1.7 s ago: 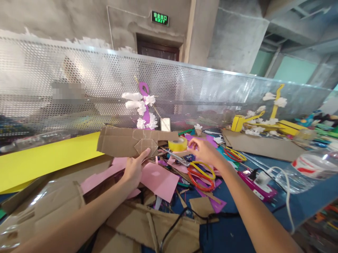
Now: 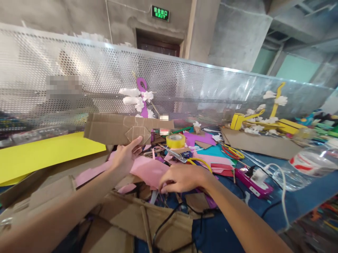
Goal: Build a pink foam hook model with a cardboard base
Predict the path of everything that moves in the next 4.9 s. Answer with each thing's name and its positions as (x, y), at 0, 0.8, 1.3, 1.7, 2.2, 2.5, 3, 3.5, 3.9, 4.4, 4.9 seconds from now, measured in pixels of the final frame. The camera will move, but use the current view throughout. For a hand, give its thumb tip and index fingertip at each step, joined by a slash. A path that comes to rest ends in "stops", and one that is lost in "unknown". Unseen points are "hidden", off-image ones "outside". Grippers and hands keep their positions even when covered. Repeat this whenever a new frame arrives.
notched brown cardboard strip: (119, 129) (112, 120) (104, 118) (96, 115) (101, 119) (103, 120) (99, 121) (136, 136) (143, 141) stops
small cardboard hexagon template: (137, 136) (129, 127) (122, 123) (115, 118) (119, 123) (121, 125) (116, 125) (152, 148) (155, 155) stops
wide pink foam sheet: (149, 171) (142, 169) (156, 144) (145, 139) (151, 187) stops
narrow pink foam offcut: hidden hidden (146, 159) (175, 188) stops
cream-colored pen: hidden hidden hidden hidden hidden hidden hidden (181, 143) (177, 151) stops
left hand: (142, 139)/(138, 140) (133, 131)/(130, 130) (126, 126)/(123, 126) (120, 122)/(119, 123) (124, 127)/(121, 127) (126, 128)/(123, 129) (123, 127)/(120, 128) (155, 150)/(152, 149) (157, 159)/(152, 157) (158, 162)/(157, 155) (157, 160)/(154, 156)
right hand: (164, 191)/(160, 194) (156, 196)/(144, 179) (177, 149)/(168, 142) (175, 150)/(165, 143) (155, 150)/(147, 151) (148, 153)/(142, 151) (151, 140)/(148, 142) (178, 137)/(185, 142) (168, 152)/(165, 148) (170, 150)/(165, 149) (169, 152)/(166, 153)

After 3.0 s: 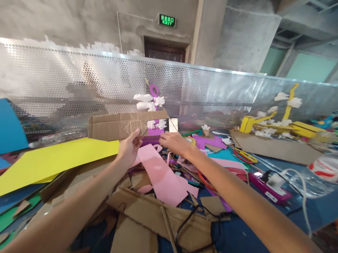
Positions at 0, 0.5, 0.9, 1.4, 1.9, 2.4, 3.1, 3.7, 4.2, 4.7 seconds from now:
notched brown cardboard strip: (120, 125) (154, 139) (159, 143) stops
small cardboard hexagon template: (135, 128) (168, 150) (170, 156) (173, 159) (171, 158) (170, 156) (170, 156) (169, 156) (171, 157) (172, 159)
cream-colored pen: hidden (199, 146) (194, 153) (192, 153) (192, 155) (194, 156) (194, 156) (200, 156) (193, 152) (188, 151)
left hand: (141, 130)/(138, 131) (171, 152)/(168, 151) (173, 161)/(167, 159) (174, 163)/(172, 157) (172, 162)/(169, 158) (172, 160)/(166, 157) (171, 160)/(166, 157) (170, 160)/(165, 156) (173, 162)/(168, 158) (173, 163)/(169, 160)
right hand: (165, 143)/(162, 144) (197, 140)/(202, 145) (186, 154)/(182, 150) (187, 152)/(182, 151) (186, 155)/(183, 155) (188, 156)/(186, 157) (189, 155)/(187, 157) (192, 156)/(194, 161) (188, 152)/(186, 152) (185, 152)/(181, 151)

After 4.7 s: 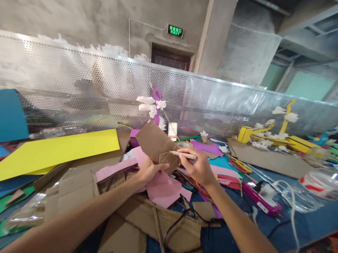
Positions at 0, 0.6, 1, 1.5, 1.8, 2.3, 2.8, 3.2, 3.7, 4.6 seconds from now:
cream-colored pen: (184, 155) (181, 154) (175, 155) (172, 158) (169, 163) (169, 162) (165, 169) (167, 164) (174, 156) (163, 169)
right hand: (181, 155)/(177, 153) (179, 156)/(174, 154) (172, 157)/(168, 154) (170, 161)/(164, 154) (166, 165)/(159, 158) (166, 164)/(160, 156) (161, 171)/(154, 165) (166, 166)/(159, 159) (171, 160)/(165, 150) (162, 170)/(155, 164)

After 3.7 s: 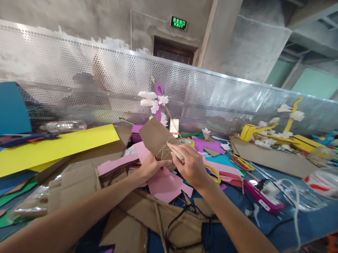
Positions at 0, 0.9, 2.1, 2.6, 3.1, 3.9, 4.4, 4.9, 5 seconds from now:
notched brown cardboard strip: (158, 140) (158, 140) (159, 140) (159, 139) (160, 140) (178, 136) (165, 150) (157, 134) (152, 125)
small cardboard hexagon template: (167, 157) (167, 153) (170, 157) (170, 157) (170, 156) (151, 158) (145, 165) stops
cream-colored pen: (176, 152) (165, 165) (181, 150) (185, 151) (196, 140) (204, 142) (199, 150) (204, 132) (207, 133)
left hand: (171, 162)/(166, 161) (167, 160)/(168, 157) (173, 162)/(167, 158) (172, 162)/(167, 158) (173, 161)/(166, 159) (150, 164)/(154, 153) (141, 132)/(150, 136) (144, 132)/(144, 129) (137, 125)/(137, 124)
right hand: (173, 155)/(167, 146) (164, 166)/(157, 160) (179, 152)/(174, 147) (181, 152)/(177, 150) (192, 144)/(187, 138) (197, 143)/(195, 142) (189, 152)/(187, 150) (200, 139)/(194, 137) (205, 137)/(198, 135)

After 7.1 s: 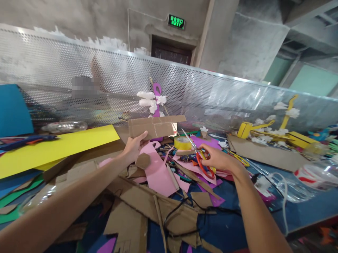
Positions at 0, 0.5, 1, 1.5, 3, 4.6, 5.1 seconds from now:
notched brown cardboard strip: (154, 127) (156, 122) (163, 124) (162, 126) (162, 127) (166, 129) (168, 130)
red and yellow scissors: (199, 155) (192, 152) (188, 152) (186, 152) (185, 153) hidden hidden
left hand: (148, 133)/(144, 132) (151, 136)/(146, 131) (153, 134)/(149, 129) (154, 136)/(150, 129) (154, 137)/(148, 128) (157, 139)/(154, 130) (159, 141)/(157, 132)
right hand: (200, 161)/(198, 154) (187, 159)/(184, 152) (183, 151)/(185, 158) (180, 154)/(183, 158) (178, 152)/(183, 161) unknown

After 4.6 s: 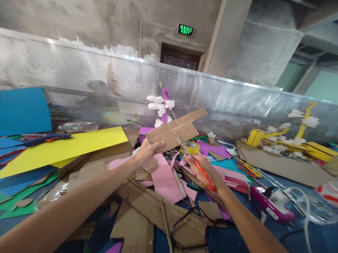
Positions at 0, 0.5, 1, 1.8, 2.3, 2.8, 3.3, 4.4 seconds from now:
notched brown cardboard strip: (174, 133) (176, 133) (176, 133) (165, 144) (142, 171) (149, 173) (153, 166) (162, 145)
red and yellow scissors: hidden hidden hidden (194, 167) (201, 153) (194, 161) (193, 158) (191, 158)
left hand: (165, 142)/(163, 133) (168, 144)/(165, 136) (166, 144)/(165, 136) (162, 136)/(156, 141) (151, 155)/(145, 159) (156, 158)/(158, 159) (159, 143)/(159, 147) (154, 146)/(154, 146)

